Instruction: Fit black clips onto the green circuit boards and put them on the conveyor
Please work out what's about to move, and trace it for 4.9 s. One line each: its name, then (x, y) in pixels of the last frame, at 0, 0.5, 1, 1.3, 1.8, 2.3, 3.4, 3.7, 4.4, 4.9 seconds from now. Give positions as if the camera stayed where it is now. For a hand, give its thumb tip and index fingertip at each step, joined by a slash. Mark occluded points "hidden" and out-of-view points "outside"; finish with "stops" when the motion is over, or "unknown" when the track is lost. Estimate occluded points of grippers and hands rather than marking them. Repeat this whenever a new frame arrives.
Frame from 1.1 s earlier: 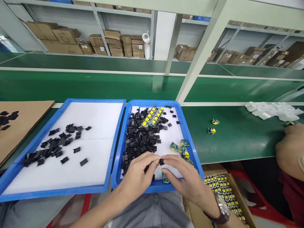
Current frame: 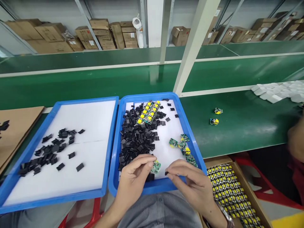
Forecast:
green circuit board with yellow LED: (155, 167) (152, 171) (153, 177) (153, 175) (154, 176) (156, 178) (149, 176) (151, 179) (207, 127) (210, 128)
green circuit board with yellow LED: (173, 143) (173, 143) (173, 143) (173, 143) (173, 143) (173, 143) (173, 143) (173, 143) (166, 158) (159, 173)
black plastic clip: (167, 173) (158, 173) (158, 176) (155, 174) (156, 174) (158, 176) (150, 174) (152, 178) hidden hidden
left hand: (152, 163)/(158, 160) (151, 178)/(152, 165) (151, 187)/(151, 164) (152, 183)/(154, 164) (154, 183)/(158, 167) (157, 185)/(161, 168) (151, 182)/(150, 166) (149, 183)/(154, 170) (167, 151)/(176, 143) (154, 178)/(165, 168)
right hand: (170, 174)/(166, 173) (162, 175)/(158, 173) (162, 180)/(157, 178) (161, 179)/(153, 179) (161, 179)/(155, 181) (161, 182)/(157, 184) (156, 187)/(148, 176) (154, 188)/(147, 180) (204, 122)/(203, 121) (167, 121)/(163, 120)

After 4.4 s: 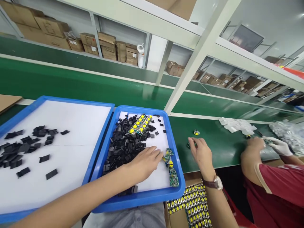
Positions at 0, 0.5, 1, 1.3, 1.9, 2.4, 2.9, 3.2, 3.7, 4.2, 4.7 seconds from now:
green circuit board with yellow LED: (153, 170) (145, 184) (132, 165) (133, 173) (134, 170) (137, 171) (139, 174) (143, 179) (145, 181) stops
black plastic clip: hidden (156, 133) (147, 161) (145, 172) (148, 175) (151, 179) (151, 184) (150, 182) (148, 181) stops
left hand: (154, 163)/(164, 156) (140, 189)/(151, 179) (137, 175)/(145, 167) (142, 172)/(146, 177) (140, 178)/(145, 178) (146, 185)/(149, 176) (144, 190)/(150, 177) (142, 187)/(143, 171) (143, 189)/(147, 176) (142, 190)/(148, 177) (142, 190)/(148, 179)
right hand: (187, 140)/(186, 140) (158, 135)/(154, 134) (151, 160)/(144, 157) (146, 178)/(141, 169) (150, 179)/(150, 175) (154, 178)/(152, 175) (155, 182)/(152, 182) (154, 181)/(153, 179) (150, 184)/(149, 182) (149, 183)/(149, 185) (149, 185)/(148, 187)

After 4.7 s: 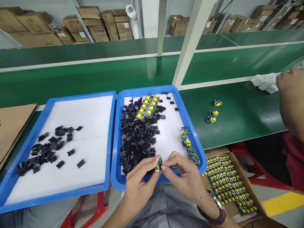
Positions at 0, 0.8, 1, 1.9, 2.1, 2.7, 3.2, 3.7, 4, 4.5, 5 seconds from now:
green circuit board with yellow LED: (159, 165) (160, 165) (160, 166) (160, 165) (161, 166) (160, 167) (157, 169) (157, 168) (159, 168) (211, 116) (216, 106)
left hand: (158, 171)/(161, 162) (159, 172)/(163, 162) (159, 173)/(164, 163) (157, 171)/(163, 160) (158, 171)/(163, 160) (158, 170)/(162, 161) (157, 172)/(159, 163) (156, 171)/(159, 161) (158, 172)/(161, 161) (154, 170)/(158, 159) (159, 156)/(164, 150)
right hand: (164, 167)/(163, 169) (167, 168)/(162, 169) (169, 169)/(162, 170) (167, 167)/(160, 165) (166, 165)/(161, 163) (165, 169)/(163, 162) (165, 176)/(155, 168) (166, 174)/(157, 166) (162, 177)/(159, 167) (202, 121)/(212, 111) (204, 106)/(208, 96)

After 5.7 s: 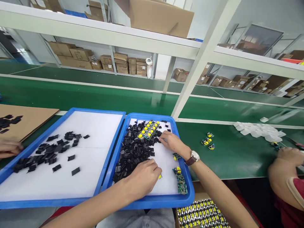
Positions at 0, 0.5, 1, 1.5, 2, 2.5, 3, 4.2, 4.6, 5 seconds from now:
green circuit board with yellow LED: (160, 176) (148, 177) (134, 179) (133, 176) (148, 177) (150, 177) (149, 180) (147, 180) (150, 185) (200, 150)
black plastic clip: hidden (160, 140) (159, 159) (156, 169) (155, 178) (152, 177) (152, 180) (148, 180) (151, 184) hidden
left hand: (157, 173)/(158, 178) (158, 188)/(160, 189) (137, 183)/(139, 176) (131, 169)/(140, 170) (147, 186)/(151, 172) (147, 187)/(149, 174) (149, 189)/(153, 176) (147, 187)/(151, 174) (149, 190)/(154, 177) (151, 179)/(156, 166)
right hand: (160, 140)/(160, 141) (161, 142)/(159, 141) (161, 160)/(156, 158) (159, 171)/(154, 170) (157, 181)/(157, 178) (155, 181)/(154, 179) (153, 183)/(152, 184) (150, 192)/(145, 180) (149, 193)/(151, 189) (200, 148)/(200, 151)

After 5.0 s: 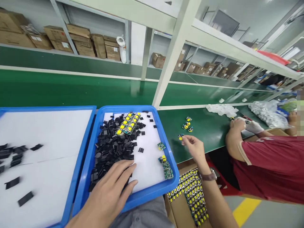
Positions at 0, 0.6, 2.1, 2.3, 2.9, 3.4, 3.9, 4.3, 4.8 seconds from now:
green circuit board with yellow LED: (161, 146) (161, 148) (128, 188) (130, 188) (132, 187) (132, 190) (129, 187) (145, 168) (184, 134)
black plastic clip: (141, 150) hidden (132, 188) (133, 185) (135, 185) (134, 188) (131, 184) (147, 165) hidden
left hand: (135, 181)/(140, 166) (160, 149)/(165, 149) (130, 194)/(128, 177) (131, 194)/(133, 180) (131, 194)/(134, 181) (131, 194)/(137, 183) (130, 192)/(131, 178) (134, 191)/(134, 173) (132, 186)/(138, 175)
right hand: (182, 136)/(181, 138) (164, 136)/(162, 135) (135, 188)/(131, 187) (136, 189)/(133, 186) (139, 187)/(136, 190) (137, 187)/(135, 193) (137, 193)/(130, 185) (153, 167)/(151, 164) (177, 134)/(185, 125)

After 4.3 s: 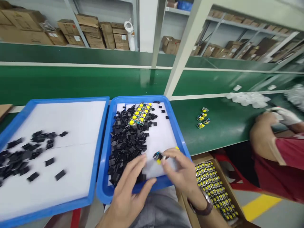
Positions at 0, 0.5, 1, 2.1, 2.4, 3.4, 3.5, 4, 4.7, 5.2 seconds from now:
green circuit board with yellow LED: (158, 157) (199, 125) hidden hidden hidden hidden hidden hidden hidden hidden
green circuit board with yellow LED: (176, 152) (176, 152) hidden (142, 176) (143, 172) (147, 172) (148, 172) (147, 173) (149, 172) (146, 176)
black plastic clip: hidden hidden hidden (157, 141) (153, 171) (153, 172) (152, 171) (151, 172) (151, 170) (148, 173)
left hand: (148, 177)/(148, 161) (146, 173)/(151, 163) (170, 156)/(178, 152) (146, 183)/(146, 166) (145, 179)/(146, 163) (148, 180)/(148, 161) (149, 180)/(149, 162) (150, 181)/(150, 165) (152, 180)/(152, 164) (148, 178)/(149, 166)
right hand: (166, 157)/(165, 154) (191, 124)/(200, 116) (154, 125)/(152, 124) (159, 140)/(153, 140) (157, 171)/(152, 171) (157, 176)/(152, 173) (157, 177)/(151, 174) (156, 177)/(150, 177) (154, 174)/(152, 173) (154, 181)/(151, 170)

